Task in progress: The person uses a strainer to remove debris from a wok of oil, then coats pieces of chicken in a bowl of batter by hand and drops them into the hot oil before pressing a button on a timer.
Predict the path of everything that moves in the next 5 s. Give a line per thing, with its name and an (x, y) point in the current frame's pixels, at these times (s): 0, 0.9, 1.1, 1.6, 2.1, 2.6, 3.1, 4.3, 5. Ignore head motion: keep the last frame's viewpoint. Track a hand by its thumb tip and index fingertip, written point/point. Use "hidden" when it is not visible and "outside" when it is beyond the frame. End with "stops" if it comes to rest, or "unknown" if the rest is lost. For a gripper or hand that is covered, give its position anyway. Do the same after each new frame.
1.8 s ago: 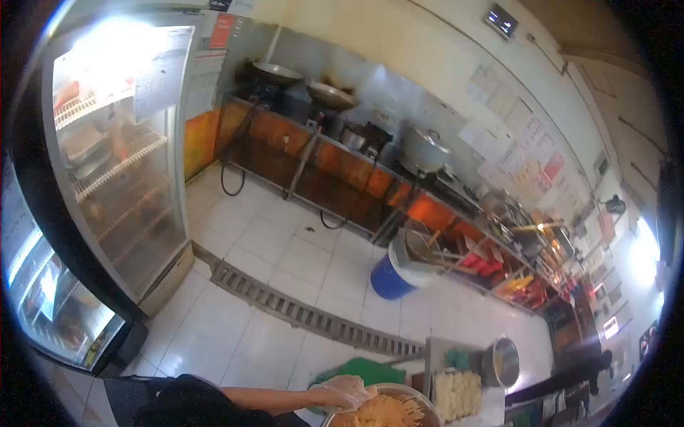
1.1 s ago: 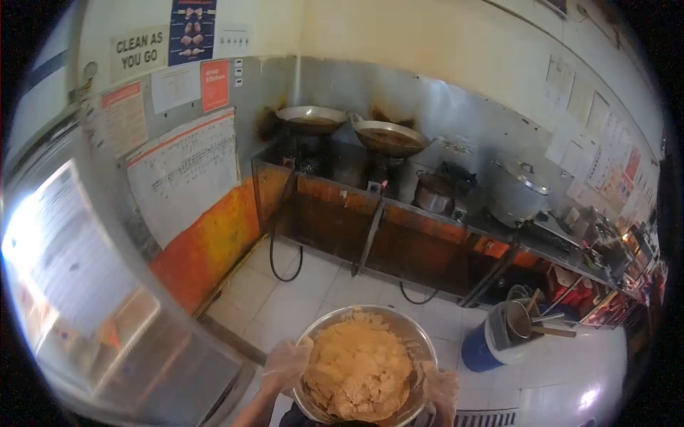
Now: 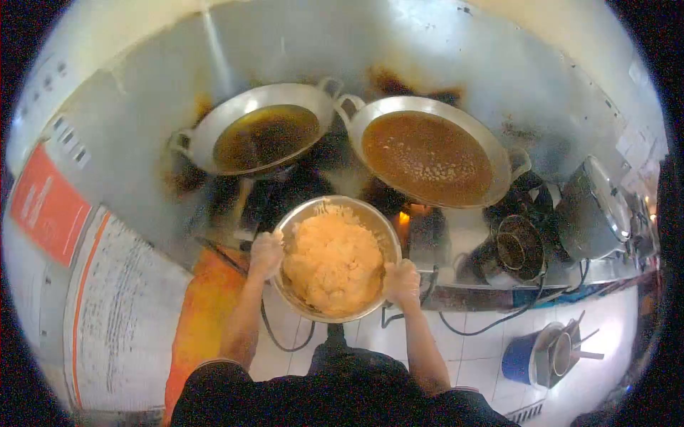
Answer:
steel bowl of orange batter: (336, 258) (336, 233) stops
round mesh strainer with handle: (512, 249) (530, 236) (546, 227) (539, 245) (559, 158) (459, 138) (415, 144) (423, 106) (496, 145)
left hand: (280, 241)/(275, 242) (254, 276)/(248, 276) (277, 314)/(268, 312) (319, 346)/(309, 342) (317, 353)/(312, 357) (308, 351)/(304, 354) (298, 347)/(296, 349) (306, 346)/(303, 349) (311, 336)/(307, 338)
right hand: (391, 266)/(396, 269) (524, 274)/(525, 279) (543, 296)/(545, 292) (555, 310)/(554, 304) (570, 241)/(572, 231) (493, 171)/(493, 167) (449, 169)/(456, 180) (466, 146)/(468, 164) (517, 193)/(515, 206)

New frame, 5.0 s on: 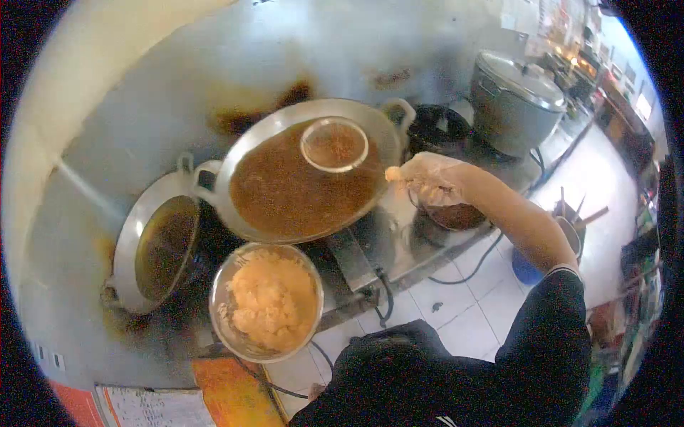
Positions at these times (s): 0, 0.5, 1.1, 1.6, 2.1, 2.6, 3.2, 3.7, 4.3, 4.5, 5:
round mesh strainer with handle: (335, 144) (465, 170) (483, 130) (328, 97) (281, 168) (240, 213) (216, 169) (234, 115) (317, 143) (334, 139) (457, 135)
left hand: (321, 382)/(319, 386) (340, 374)/(337, 378) (347, 370)/(346, 375) (331, 383)/(331, 389) (325, 386)/(325, 391) (321, 384)/(321, 389) (328, 389)/(327, 392) (328, 385)/(326, 388) (328, 381)/(326, 383) (329, 378)/(326, 379) (336, 370)/(332, 370)
right hand: (394, 176)/(401, 190) (526, 233)/(525, 225) (528, 214)/(524, 208) (375, 122)/(373, 114) (324, 182)/(336, 180) (291, 206)/(316, 217) (282, 166)/(303, 180) (311, 127)/(327, 141) (376, 156)/(388, 171) (399, 159)/(412, 178) (514, 210)/(519, 214)

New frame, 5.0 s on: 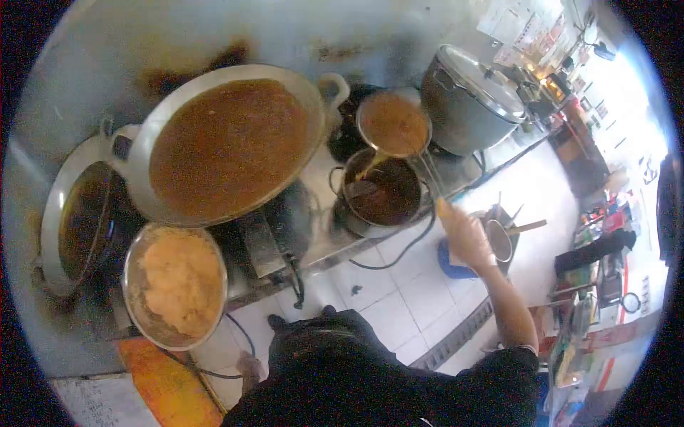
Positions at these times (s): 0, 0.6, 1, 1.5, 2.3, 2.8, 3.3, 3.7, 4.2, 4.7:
round mesh strainer with handle: (393, 124) (395, 184) (362, 70) (255, 109) (168, 189) (130, 154) (137, 98) (160, 52) (193, 22) (253, 100)
left hand: (253, 353)/(249, 353) (257, 349)/(248, 345) (254, 360)/(245, 358) (252, 367)/(251, 367) (247, 356)/(250, 358) (256, 373)/(258, 376) (252, 369)/(254, 373) (248, 367)/(250, 371) stops
right hand: (445, 216)/(450, 220) (448, 231)/(452, 229) (426, 176)/(425, 167) (305, 125)/(305, 121) (204, 191)/(236, 202) (179, 160)/(192, 169) (180, 113)/(202, 130) (213, 68)/(229, 90) (250, 55)/(270, 82) (311, 135)/(324, 148)

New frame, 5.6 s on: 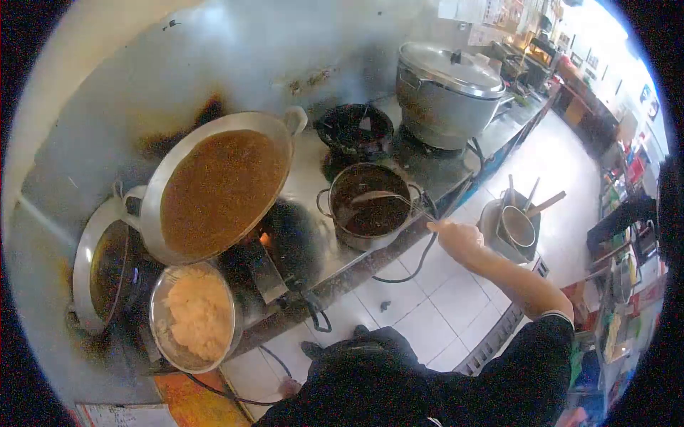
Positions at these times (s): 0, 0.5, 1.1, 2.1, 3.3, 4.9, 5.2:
round mesh strainer with handle: (378, 208) (376, 197) (324, 219) stops
left hand: (293, 375)/(294, 379) (264, 379)/(269, 380) (175, 344)/(174, 342) (200, 332)/(196, 325) (177, 326)/(175, 324) (189, 309)/(188, 311) (175, 304)/(177, 310)
right hand: (446, 233)/(437, 222) (434, 229)/(438, 223) (212, 313)/(214, 304) (207, 324)/(203, 307) (190, 309)/(198, 299) (169, 196)/(174, 192) (170, 189)/(175, 191)

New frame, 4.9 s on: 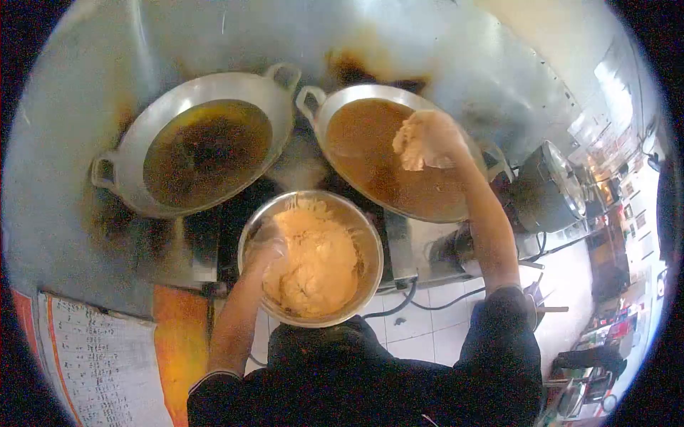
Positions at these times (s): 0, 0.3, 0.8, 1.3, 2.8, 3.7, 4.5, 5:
battered chicken piece: (410, 143) (404, 149) (400, 154) (400, 154) hidden hidden hidden hidden
battered chicken piece: hidden hidden hidden hidden (307, 260) (445, 152) (424, 156) (424, 156)
left hand: (282, 242)/(279, 244) (268, 229)/(264, 236) (278, 252)/(276, 248) (284, 244)/(281, 244) (297, 263)/(288, 240) (310, 287)/(294, 279) (304, 295)/(300, 291) (294, 285)/(284, 281)
right hand: (412, 139)/(413, 137) (406, 131)/(407, 135) (362, 258)/(350, 244) (323, 252)/(325, 250) (314, 261)/(317, 244) (459, 156)/(453, 140) (412, 201)/(408, 185) (316, 283)/(308, 274)

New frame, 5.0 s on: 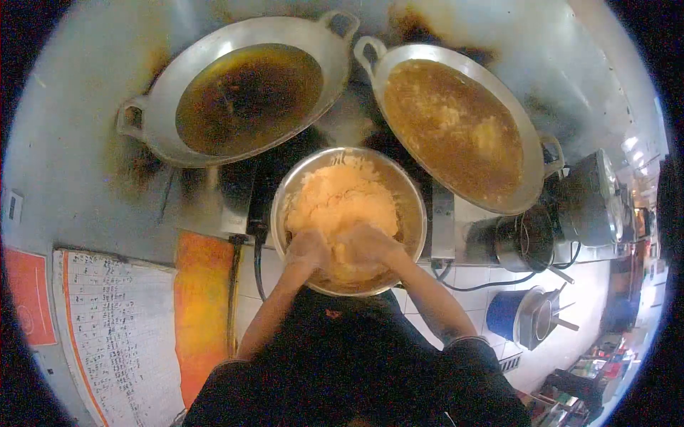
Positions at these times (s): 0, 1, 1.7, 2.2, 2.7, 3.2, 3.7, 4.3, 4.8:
battered chicken piece: hidden (349, 224) (406, 204) (458, 144) hidden hidden hidden hidden hidden
left hand: (328, 248)/(317, 241) (349, 226)/(347, 220) (306, 228)/(308, 215) (314, 246)/(313, 233) (324, 247)/(313, 237) (325, 234)/(319, 231) (320, 230)/(318, 222) (319, 230)/(319, 223) (319, 215)/(318, 217)
right hand: (350, 249)/(343, 237) (354, 234)/(346, 213) (432, 200)/(424, 179) (471, 134)/(465, 126) (394, 220)/(381, 202) (380, 225)/(384, 220) (366, 235)/(372, 221) (357, 228)/(357, 212) (367, 228)/(368, 221)

